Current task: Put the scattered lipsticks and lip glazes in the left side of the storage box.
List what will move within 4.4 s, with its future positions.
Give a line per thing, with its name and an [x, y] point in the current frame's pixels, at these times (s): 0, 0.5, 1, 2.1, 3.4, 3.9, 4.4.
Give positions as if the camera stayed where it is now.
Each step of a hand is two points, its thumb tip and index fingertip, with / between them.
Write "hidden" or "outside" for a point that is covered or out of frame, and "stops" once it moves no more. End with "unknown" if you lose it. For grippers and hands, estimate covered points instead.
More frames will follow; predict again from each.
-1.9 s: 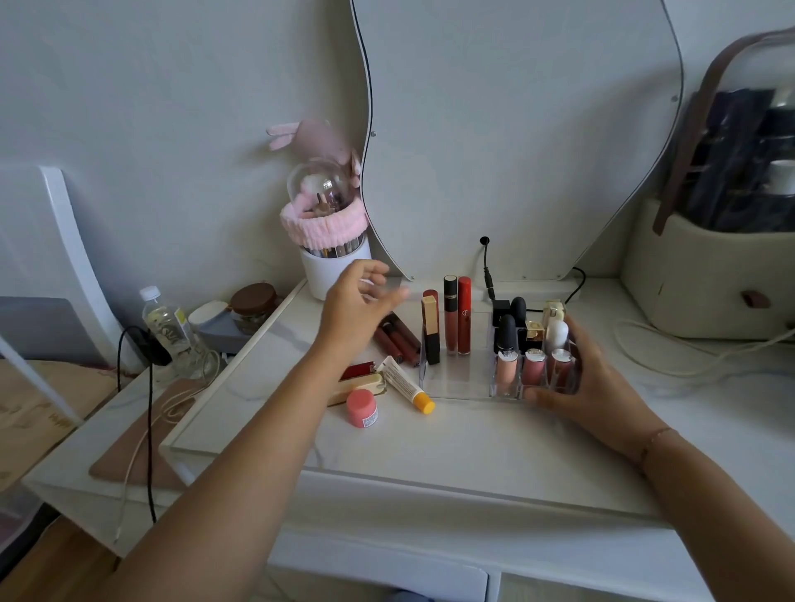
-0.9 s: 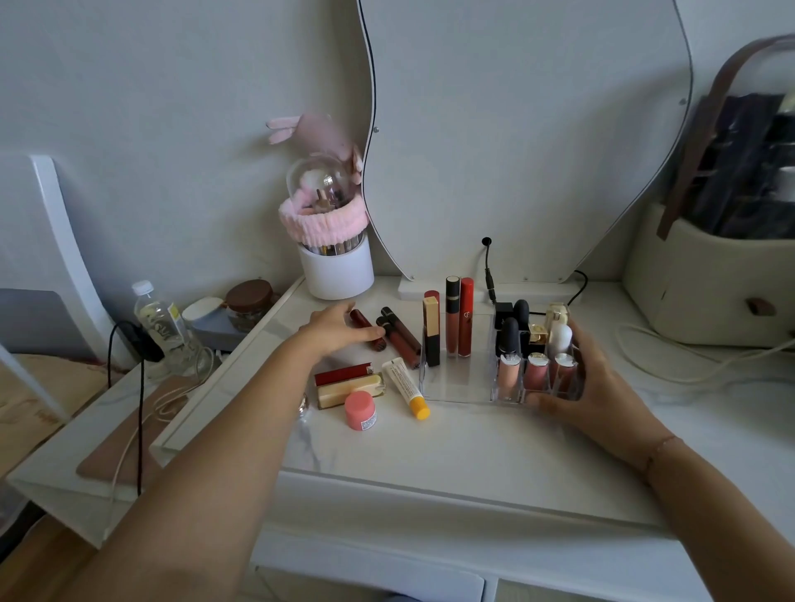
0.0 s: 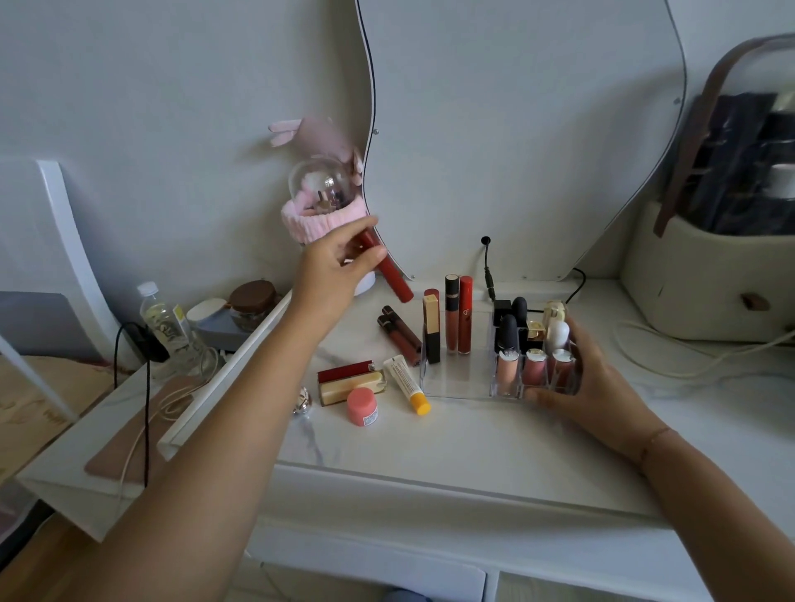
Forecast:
dark red lip glaze tube: [388, 267] [452, 315] [451, 327] stops
rose lip glaze with black cap: [399, 341] [399, 341] hidden [381, 333] [463, 251] [485, 307] [483, 313]
left hand: [383, 249]/[378, 217] [455, 306]/[456, 275] [458, 315]/[453, 290] [385, 315]/[366, 310] [458, 221]/[447, 199] [499, 280]/[496, 261] [490, 265]/[479, 257]

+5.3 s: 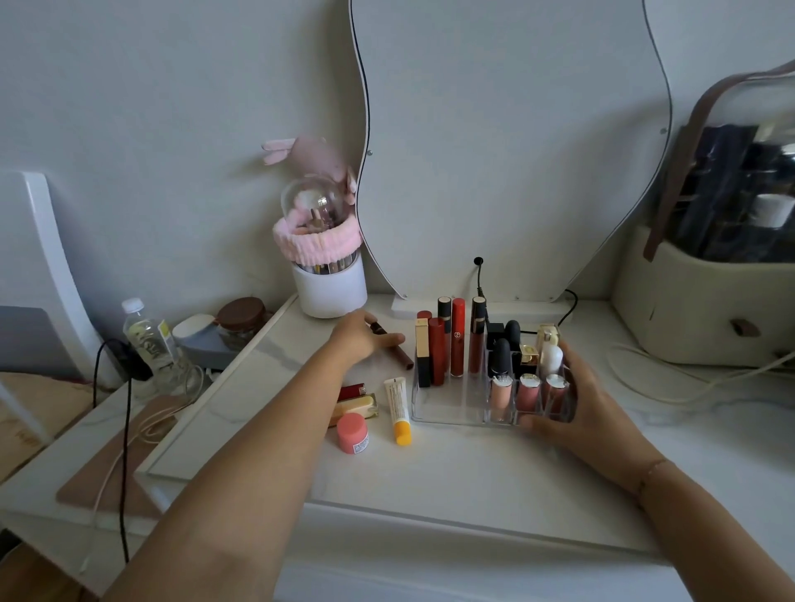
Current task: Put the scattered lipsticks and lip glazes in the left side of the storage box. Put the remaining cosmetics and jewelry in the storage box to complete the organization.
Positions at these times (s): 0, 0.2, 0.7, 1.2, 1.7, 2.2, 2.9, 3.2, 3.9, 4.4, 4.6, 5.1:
brownish lip glaze with black cap: [391, 345] [392, 347] [388, 335] [429, 286] [464, 346] stops
white tube with yellow cap: [399, 411] [399, 411] [399, 411] [399, 411] [399, 411] [399, 411] [399, 411] [399, 411] [399, 411] [406, 397] [402, 394] [390, 330]
left hand: [406, 335]/[375, 322] [406, 336]/[379, 336] [398, 325]/[375, 303] [437, 270]/[417, 231] [482, 326]/[469, 309] [484, 321]/[467, 307] [350, 368]/[346, 354] [341, 411]/[338, 377] [425, 437]/[398, 418] [405, 405]/[394, 395] [387, 402]/[388, 386] [398, 335]/[393, 335]

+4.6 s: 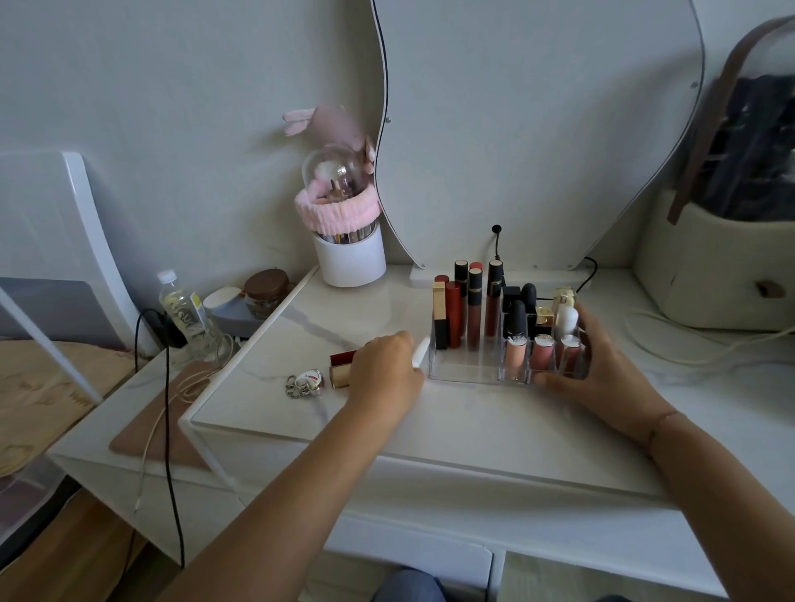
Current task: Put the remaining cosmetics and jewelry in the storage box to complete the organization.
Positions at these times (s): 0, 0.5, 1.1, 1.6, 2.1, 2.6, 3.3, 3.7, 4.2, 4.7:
white tube with yellow cap: [420, 354] [408, 288] [485, 321] [490, 312] stops
gold rectangular lipstick: [342, 375] [342, 375] [342, 375] [342, 375] [342, 375] [342, 375] [342, 375] [363, 365] [408, 304] [455, 331]
left hand: [406, 362]/[407, 348] [416, 294]/[411, 295] [489, 321]/[476, 328] [489, 321]/[479, 314] [483, 339]/[485, 336] [487, 334]/[481, 330] [347, 388]/[341, 364] [351, 377]/[344, 356] [391, 299]/[381, 274] [450, 322]/[445, 303]

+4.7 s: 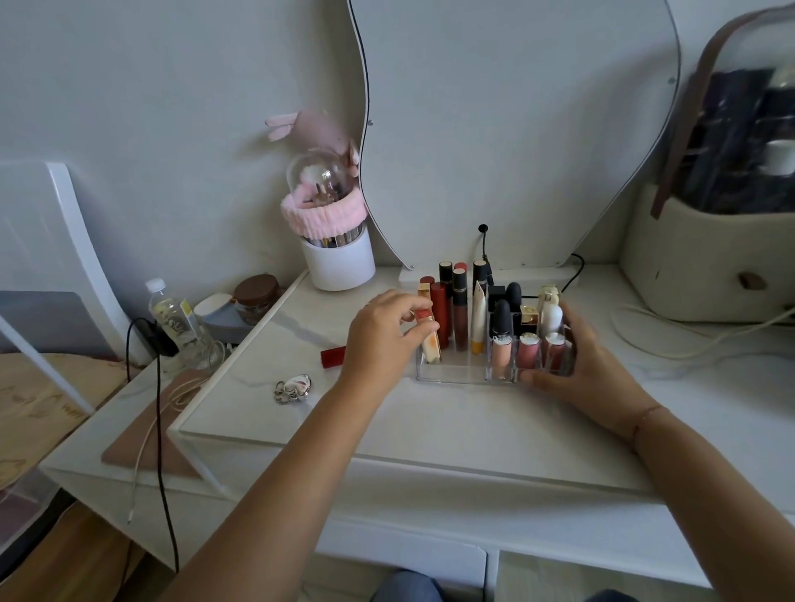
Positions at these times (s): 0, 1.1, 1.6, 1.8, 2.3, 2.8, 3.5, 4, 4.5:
red lipstick with silver end: [334, 356] [344, 350] [426, 319] [452, 324] [451, 334] stops
small pink jar: [354, 391] [354, 391] [354, 391] [354, 391] [354, 391] [354, 391] [428, 356] [471, 349] [472, 359]
left hand: [435, 323]/[430, 305] [344, 360]/[338, 343] [427, 317]/[421, 294] [457, 325]/[448, 302] [455, 331]/[445, 309] [371, 357]/[359, 334] [445, 366]/[429, 348] [482, 349]/[463, 329] [482, 353]/[458, 327]

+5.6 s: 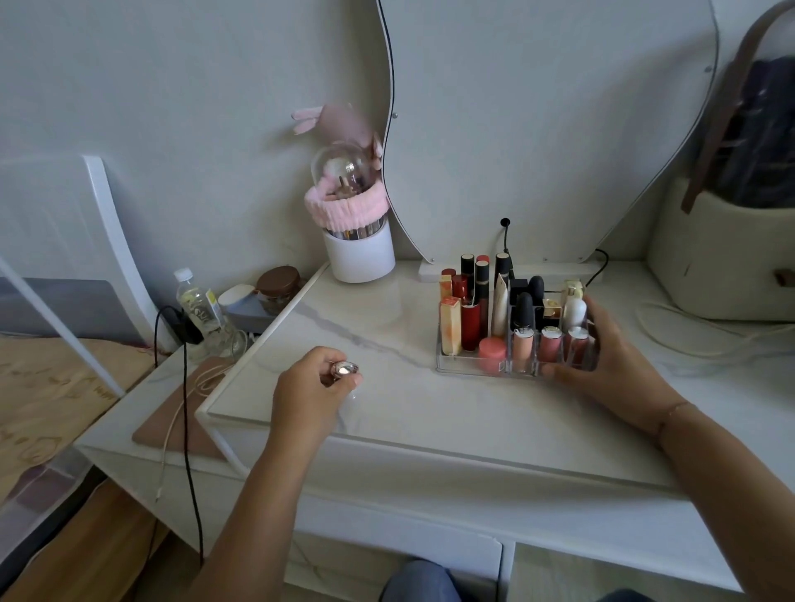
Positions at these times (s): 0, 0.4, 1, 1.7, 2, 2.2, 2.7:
silver jewelry bunch: [342, 370] [425, 326] [468, 305] [458, 343] [462, 349] stops
left hand: [358, 377]/[351, 363] [442, 335]/[431, 317] [479, 315]/[464, 295] [469, 351]/[460, 333] [463, 348]/[462, 337] [468, 349]/[448, 329] [473, 355]/[459, 326]
right hand: [541, 369]/[565, 296] [541, 368]/[567, 295] [542, 366]/[569, 292] [543, 366]/[568, 291] [541, 366]/[567, 292] [541, 367]/[567, 292] [549, 364]/[563, 317]

